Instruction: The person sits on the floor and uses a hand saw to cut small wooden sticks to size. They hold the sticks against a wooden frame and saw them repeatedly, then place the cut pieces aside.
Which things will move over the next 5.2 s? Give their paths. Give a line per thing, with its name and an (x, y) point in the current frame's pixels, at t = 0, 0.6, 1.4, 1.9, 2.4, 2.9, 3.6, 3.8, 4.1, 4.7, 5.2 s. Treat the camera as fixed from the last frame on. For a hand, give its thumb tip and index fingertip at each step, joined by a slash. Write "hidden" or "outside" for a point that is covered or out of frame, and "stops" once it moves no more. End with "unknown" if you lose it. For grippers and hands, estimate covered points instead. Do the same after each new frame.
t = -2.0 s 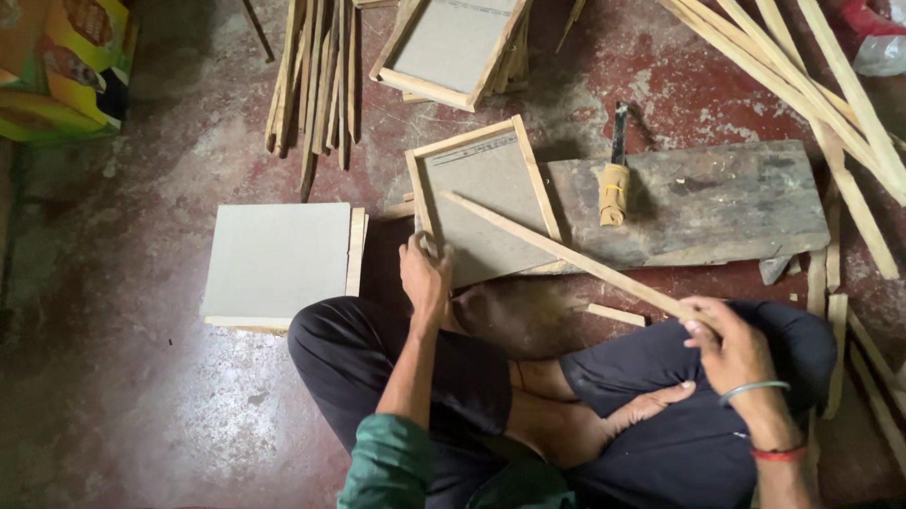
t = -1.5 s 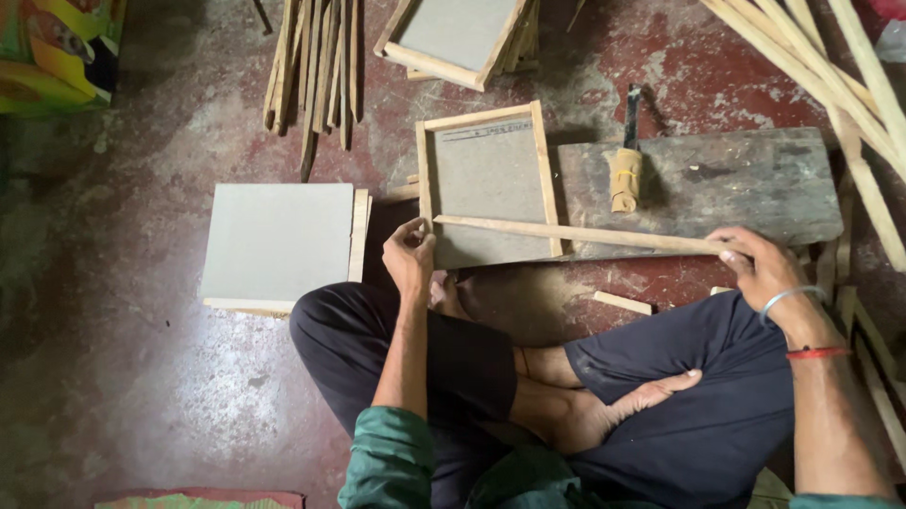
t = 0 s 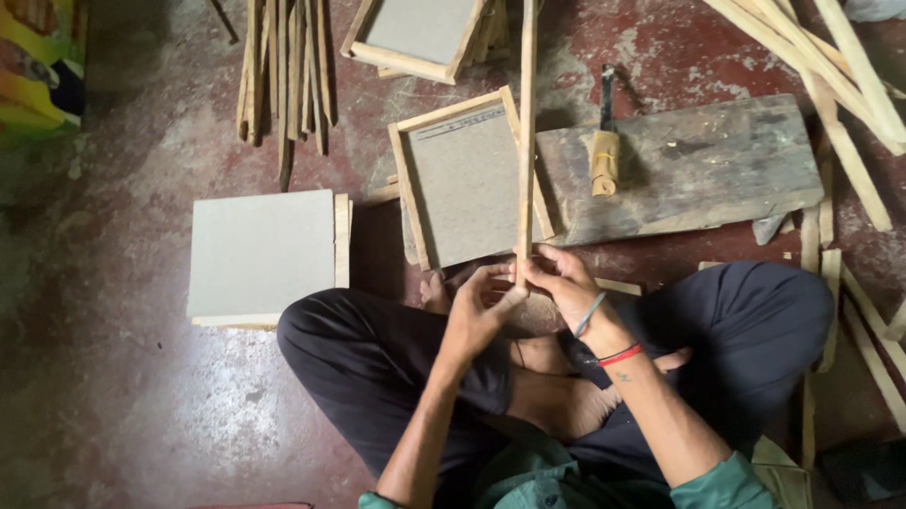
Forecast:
medium-length wooden stick: (527, 141) (555, 155) (647, 128) (642, 129) (642, 140) (670, 97) (648, 108) stops
long wooden stick: (828, 59) (828, 59) (828, 59) (828, 59) (747, 36) (746, 46) (475, 170) (453, 131) (600, 195) (641, 206) (603, 178)
left hand: (521, 291)/(512, 269) (551, 301)/(544, 272) (612, 258)/(607, 237) (612, 258)/(602, 243) (614, 261)/(601, 253) (661, 205)/(645, 188) (469, 135)/(477, 129) (470, 145)/(478, 130) (528, 231)/(534, 230) (449, 256)/(439, 214) (432, 220)/(437, 207)
right hand: (525, 266)/(515, 253) (542, 278)/(542, 266) (754, 139)/(775, 114) (782, 90)/(780, 74) (812, 87)/(820, 82) (807, 104)/(819, 100) (527, 307)/(514, 300) (545, 270)/(546, 262) (717, 212)/(712, 206) (767, 203)/(765, 191) (676, 187)/(668, 171)

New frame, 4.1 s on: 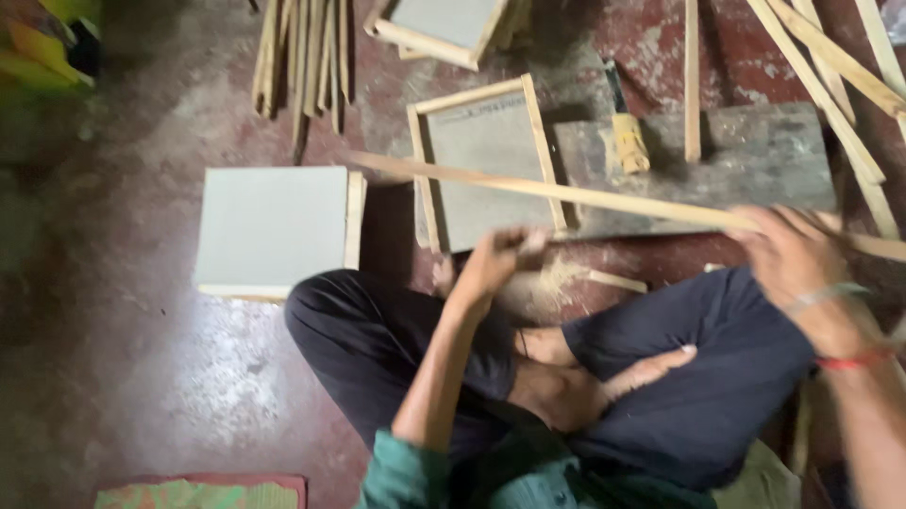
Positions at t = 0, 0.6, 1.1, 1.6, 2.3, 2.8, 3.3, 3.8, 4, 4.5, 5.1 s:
long wooden stick: (623, 204) (666, 218) (595, 191) (574, 181) (557, 183) (584, 169) (617, 166) (667, 179) (662, 180) (663, 208) (648, 160)
hand saw with yellow handle: (624, 122) (624, 122) (624, 122) (624, 122) (624, 122) (624, 122) (627, 137) (630, 129) (597, 195) (575, 214) (578, 183)
left hand: (547, 238)/(554, 236) (463, 256)/(454, 213) (446, 217)/(452, 204) (440, 212)/(447, 190) (456, 219)/(455, 197) (465, 220)/(471, 209) (473, 216)/(477, 207) (477, 238)/(477, 221) (474, 230)/(479, 217) (484, 237)/(480, 221) (480, 237)/(480, 213)
right hand: (746, 232)/(740, 225) (793, 222)/(792, 209) (701, 200)/(695, 182) (546, 192)/(532, 185) (558, 199)/(544, 188) (553, 204)/(536, 193) (623, 129)/(648, 121) (620, 156)/(634, 149) (600, 208)/(619, 190) (599, 232)/(610, 215) (603, 204)/(611, 186)

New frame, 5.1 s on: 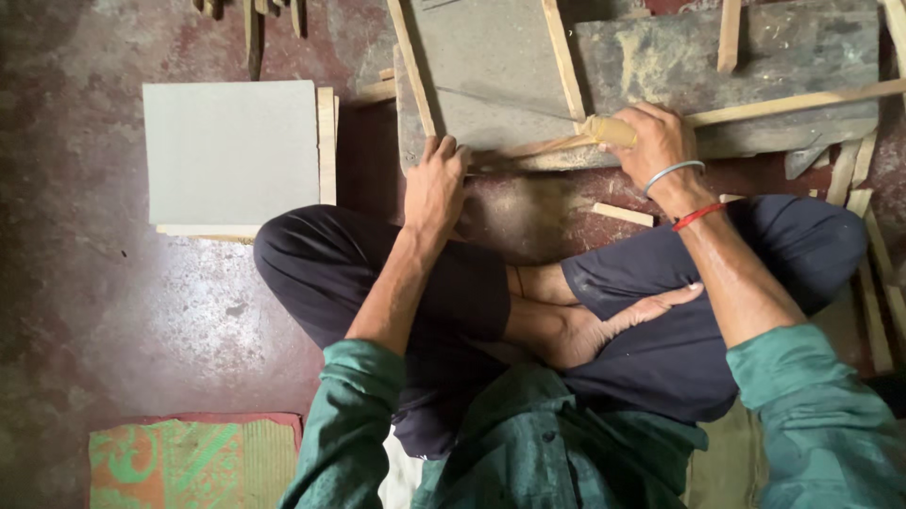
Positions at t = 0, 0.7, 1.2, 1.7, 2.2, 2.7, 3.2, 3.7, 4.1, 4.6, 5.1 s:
long wooden stick: (694, 120) (681, 123) (692, 121) (689, 113) (681, 108) (684, 109) (678, 112) (676, 116) (692, 118) (693, 120) (731, 127)
hand saw with yellow handle: (580, 124) (577, 121) (576, 127) (573, 122) (609, 135) (593, 152) (590, 146) (582, 144) (591, 209) (700, 262) (722, 239)
left hand: (466, 187)/(467, 160) (453, 170)/(457, 149) (458, 168)/(455, 155) (544, 155)/(550, 133) (542, 143)/(546, 131) (548, 141)/(551, 127) (546, 145)/(549, 132) (544, 146)/(545, 136) (541, 151)/(543, 138) (539, 158)/(542, 148) (557, 152)/(574, 135)
right hand: (605, 149)/(616, 129) (599, 152)/(603, 114) (596, 151)/(593, 115) (594, 138)/(584, 114) (614, 161)/(629, 155) (588, 177)/(604, 169) (581, 166)/(596, 162) (576, 168)/(592, 154) (583, 249)/(602, 228) (685, 282)/(684, 294) (698, 256)/(695, 260)

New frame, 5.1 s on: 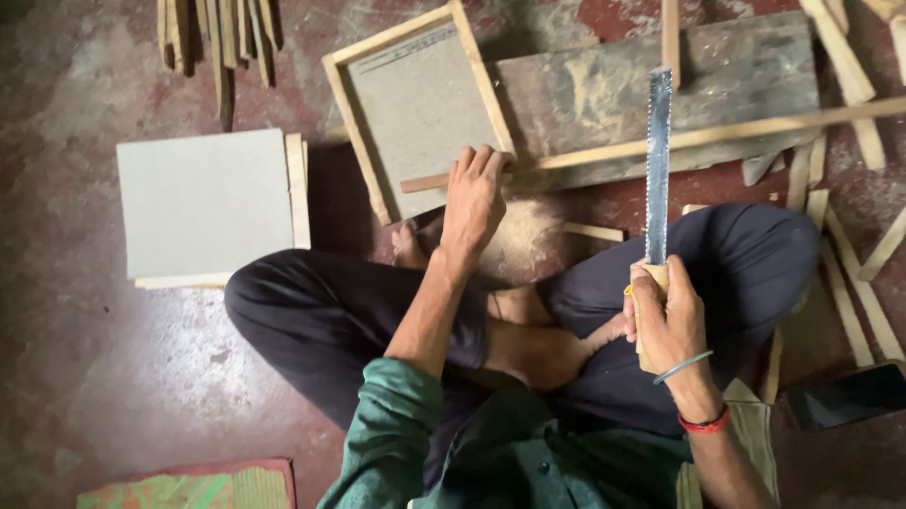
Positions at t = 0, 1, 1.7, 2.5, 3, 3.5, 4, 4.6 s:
long wooden stick: (654, 144) (624, 83) (629, 81) (636, 92) (643, 104) (613, 115) (626, 124) (621, 112)
hand saw with yellow handle: (655, 254) (544, 186) (631, 206) (809, 200) (534, 150) (525, 153) stops
left hand: (496, 180)/(509, 164) (480, 151)/(474, 141) (482, 154)/(473, 148) (488, 159)/(478, 153) (490, 162)/(484, 150) (517, 172)/(479, 129) (497, 168)/(492, 148) (500, 141)/(495, 136)
right hand: (635, 274)/(633, 277) (536, 212)/(554, 187) (603, 225)/(608, 218) (775, 194)/(782, 189) (526, 172)/(543, 165) (520, 175)/(533, 169) stops

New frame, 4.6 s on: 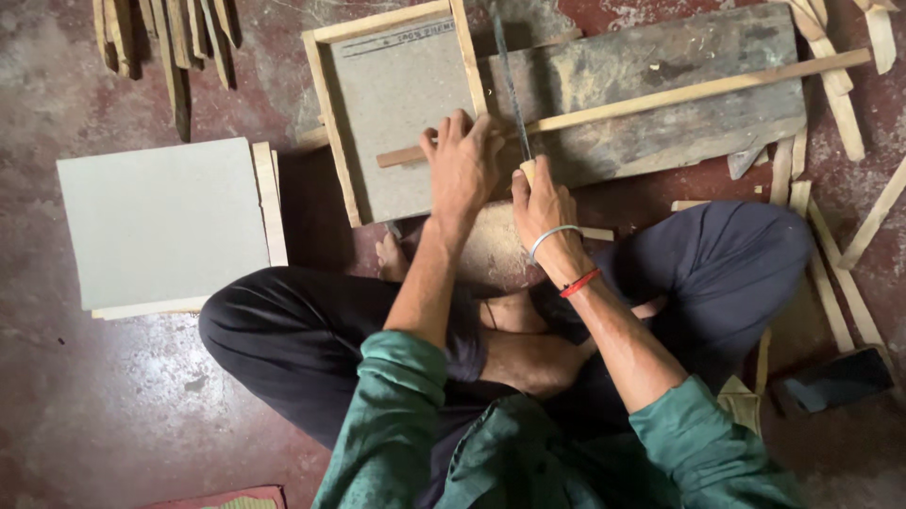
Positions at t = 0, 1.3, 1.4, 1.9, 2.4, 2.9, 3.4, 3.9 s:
long wooden stick: (623, 107) (626, 101) (617, 123) (623, 100) (619, 115) (622, 113) (624, 110) (621, 130)
hand saw with yellow handle: (525, 153) (523, 127) (525, 181) (524, 123) (527, 160) (528, 163) (523, 128) (529, 192)
left hand: (496, 139)/(491, 133) (503, 142)/(486, 111) (496, 139)/(488, 114) (498, 151)/(489, 122) (478, 151)/(487, 110) (492, 144)/(489, 106) (502, 153)/(490, 122) (497, 138)/(492, 106)
right hand: (518, 174)/(531, 172) (513, 161)/(523, 151) (513, 172)/(524, 151) (516, 169)/(524, 160) (514, 178)/(521, 163) (518, 181)/(528, 164) stops

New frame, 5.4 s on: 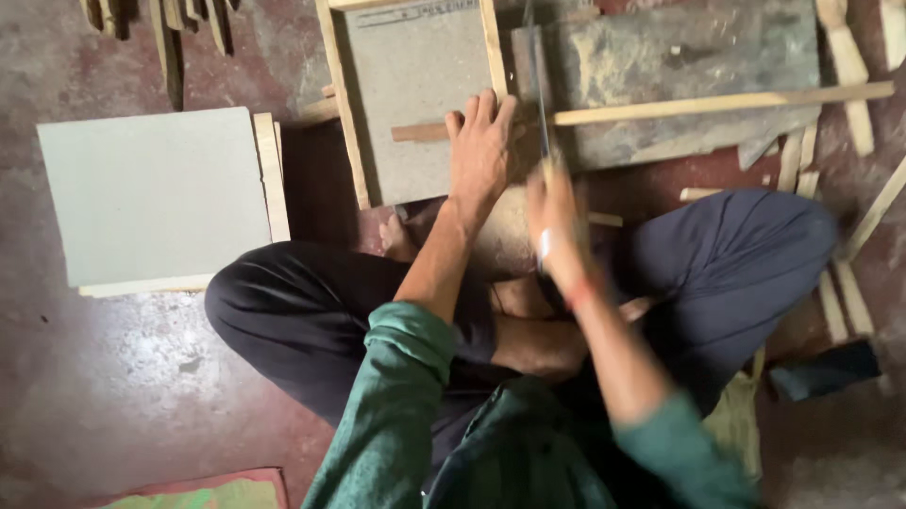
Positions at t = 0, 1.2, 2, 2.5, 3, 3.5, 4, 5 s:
long wooden stick: (644, 110) (639, 125) (646, 123) (648, 101) (646, 121) (640, 132) (641, 104) (722, 104)
hand saw with yellow handle: (546, 153) (545, 153) (546, 192) (542, 120) (545, 137) (547, 207) (542, 134) (586, 225)
left hand: (516, 127)/(511, 103) (518, 134)/(514, 110) (500, 135)/(511, 97) (520, 142)/(512, 108) (521, 137)/(512, 114) (512, 129)/(513, 95) (520, 134)/(511, 103) (495, 153)/(514, 106)
right hand: (532, 170)/(538, 165) (533, 176)/(538, 172) (533, 187)/(546, 174) (533, 173)/(539, 163) (531, 164)/(540, 157) (530, 189)/(541, 167) (531, 182)/(542, 166) (569, 225)/(569, 217)

